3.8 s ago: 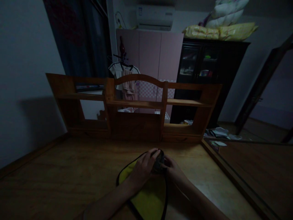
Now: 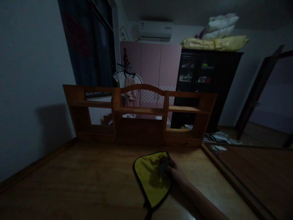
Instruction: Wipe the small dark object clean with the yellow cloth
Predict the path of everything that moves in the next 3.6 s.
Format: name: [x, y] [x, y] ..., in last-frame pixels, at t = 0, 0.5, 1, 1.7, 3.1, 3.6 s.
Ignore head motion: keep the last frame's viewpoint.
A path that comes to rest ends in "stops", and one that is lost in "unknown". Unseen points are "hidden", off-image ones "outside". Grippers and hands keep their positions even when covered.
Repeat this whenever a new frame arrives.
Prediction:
yellow cloth with black trim: [152, 179] [153, 179] [151, 176] [154, 173] [154, 178] [156, 181]

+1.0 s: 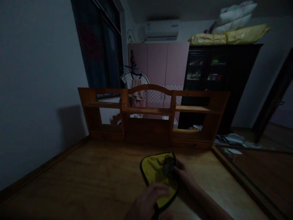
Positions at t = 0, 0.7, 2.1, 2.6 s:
yellow cloth with black trim: [158, 176] [161, 173] [161, 179] [163, 182]

